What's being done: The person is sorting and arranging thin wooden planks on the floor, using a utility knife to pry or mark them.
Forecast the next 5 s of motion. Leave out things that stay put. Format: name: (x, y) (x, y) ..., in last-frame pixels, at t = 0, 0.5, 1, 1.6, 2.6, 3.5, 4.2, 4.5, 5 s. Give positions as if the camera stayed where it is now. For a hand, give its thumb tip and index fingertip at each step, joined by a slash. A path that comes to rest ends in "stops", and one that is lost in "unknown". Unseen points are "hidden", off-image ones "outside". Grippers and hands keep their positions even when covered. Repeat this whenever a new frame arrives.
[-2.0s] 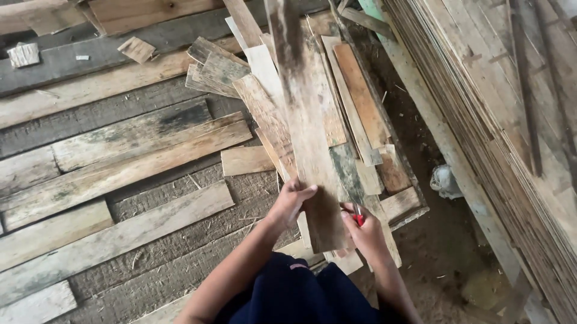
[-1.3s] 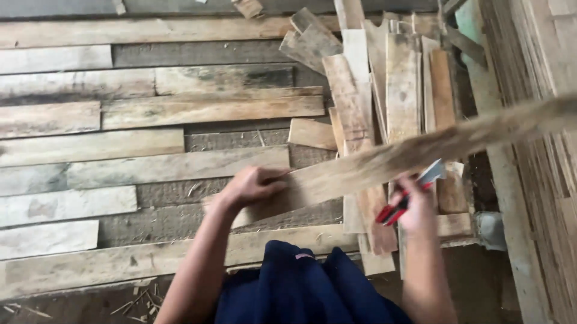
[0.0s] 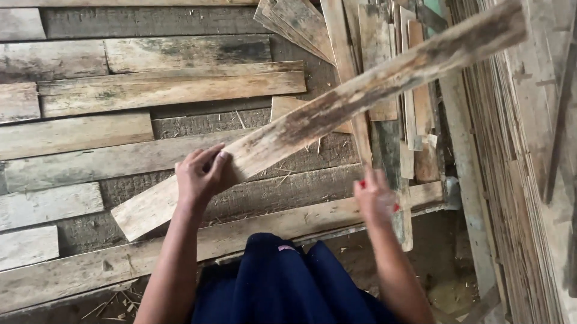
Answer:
long dark-stained plank (trimmed to its pale section): (320, 117) (309, 148) (301, 182) (303, 188) (312, 187) (312, 187) (298, 180) (291, 180) (303, 171)
red utility knife: (374, 193) (449, 182) (380, 138) (320, 134) (366, 140) (348, 184) (360, 265) (345, 289) (327, 289)
short pale straightedge plank: (302, 111) (302, 111) (302, 111) (300, 122) (307, 112) (251, 144) (354, 210) (318, 214) (295, 210)
orange plank with brown blotch: (353, 103) (392, 131) stops
left hand: (224, 154)/(223, 146) (245, 166)/(239, 159) (262, 190)/(258, 170) (268, 180)/(265, 156) (246, 95)/(246, 95) (145, 117)/(144, 112) (280, 201)/(275, 164) (274, 202)/(273, 169) (267, 200)/(275, 170)
right hand: (356, 183)/(363, 167) (445, 167)/(447, 165) (370, 138)/(383, 130) (320, 141)/(317, 111) (369, 138)/(357, 113) (326, 197)/(323, 142) (336, 267)/(365, 250) (319, 285)/(347, 251) (298, 284)/(320, 245)

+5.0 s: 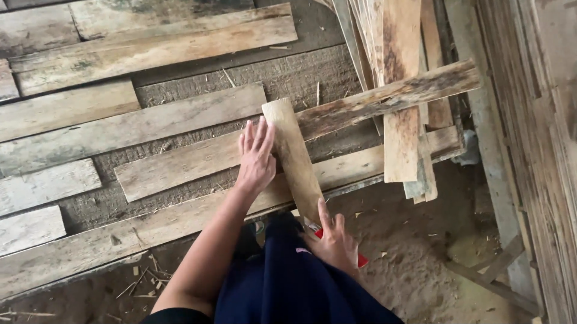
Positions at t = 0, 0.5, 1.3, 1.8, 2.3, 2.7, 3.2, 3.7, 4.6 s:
red utility knife: (332, 241) (328, 243) (342, 186) (311, 146) (298, 136) (305, 151) (303, 142) (309, 155) (302, 137)
left hand: (266, 158)/(272, 125) (282, 158)/(277, 130) (292, 163)/(290, 135) (290, 163)/(288, 129) (288, 161)/(287, 130) stops
right hand: (303, 238)/(323, 199) (299, 241)/(319, 202) (332, 176)/(337, 179) (303, 133)/(310, 132) (291, 133)/(298, 133) (299, 151)/(307, 146) (300, 138)/(305, 138) (294, 130)/(300, 131) (296, 136)/(305, 136)

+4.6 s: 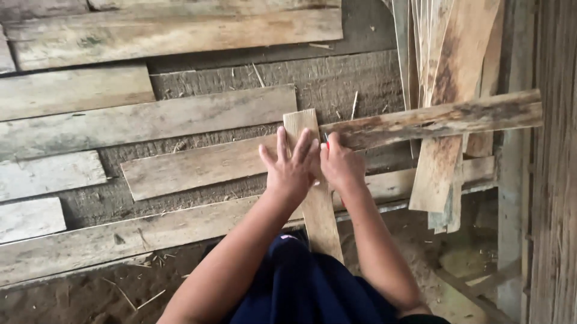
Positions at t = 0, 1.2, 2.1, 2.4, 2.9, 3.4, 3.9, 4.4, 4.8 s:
long dark-stained plank (trimmed to its pale section): (334, 135) (334, 135) (334, 135) (334, 135) (334, 135) (334, 135) (334, 135) (229, 158) (264, 159)
dark-stained plank offcut: hidden hidden (510, 79) (481, 96) stops
red utility knife: (329, 148) (355, 211) (426, 169) (313, 223) (345, 191) (321, 143) (321, 176) (369, 149) (386, 157)
short pale straightedge plank: (316, 193) (316, 193) (316, 193) (309, 176) (360, 152) stops
left hand: (311, 175)/(314, 142) (310, 177)/(314, 139) (312, 176)/(312, 136) (291, 167)/(291, 134) (299, 168)/(311, 144) (288, 168)/(309, 145) (282, 168)/(306, 145) (288, 163)/(298, 146) (212, 188)/(215, 171)
right hand: (324, 148)/(332, 147) (353, 181)/(353, 185) (429, 130)/(453, 132) (305, 219)/(321, 185) (336, 155)/(338, 157) (320, 140)/(325, 139) (321, 179)/(326, 175) (353, 142)/(365, 125) (346, 154)/(357, 141)

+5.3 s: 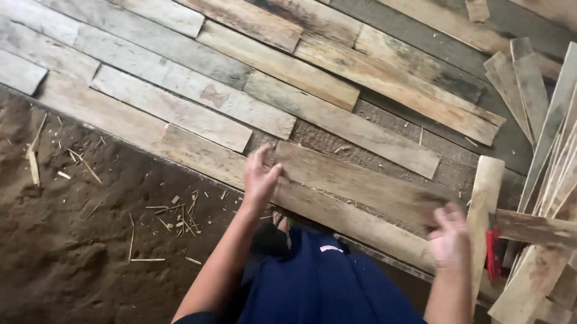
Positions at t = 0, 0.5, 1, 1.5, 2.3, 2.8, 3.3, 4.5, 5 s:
long dark-stained plank (trimmed to its pale section): (361, 187) (449, 174) (425, 182) (423, 184) (428, 183) (427, 179) (347, 179) (340, 167) (331, 177)
left hand: (281, 165)/(270, 143) (367, 192)/(364, 184) (288, 161)/(290, 150) (250, 165)/(222, 150) (292, 143)/(282, 121) (288, 143)/(281, 120) (237, 166)/(241, 139) (247, 158)/(249, 137) (251, 159)/(256, 141)
right hand: (444, 212)/(451, 203) (531, 176)/(514, 177) (440, 191)/(447, 174) (455, 190)/(464, 174) (434, 193)/(440, 184) (434, 189)/(439, 182) (343, 189)/(339, 189) (364, 168)/(357, 150) (325, 167)/(311, 155)

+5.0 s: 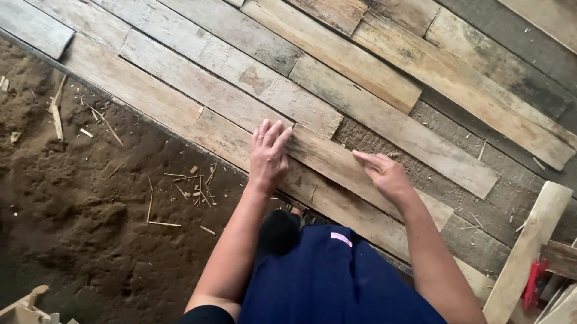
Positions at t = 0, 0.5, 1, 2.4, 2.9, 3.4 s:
long dark-stained plank (trimmed to its pale section): (365, 177) (359, 179) (352, 183) (321, 168) stops
red utility knife: (535, 280) (535, 280) (535, 280) (527, 277) (542, 280) (361, 182)
left hand: (283, 147)/(292, 128) (293, 151)/(296, 132) (293, 152)/(298, 134) (356, 197)/(337, 162) (364, 198)/(329, 164) (369, 204)/(335, 168)
right hand: (366, 171)/(352, 155) (409, 189)/(414, 174) (418, 225)/(442, 216) (509, 290)/(522, 280) (508, 285)/(531, 273) (366, 185)/(357, 160)

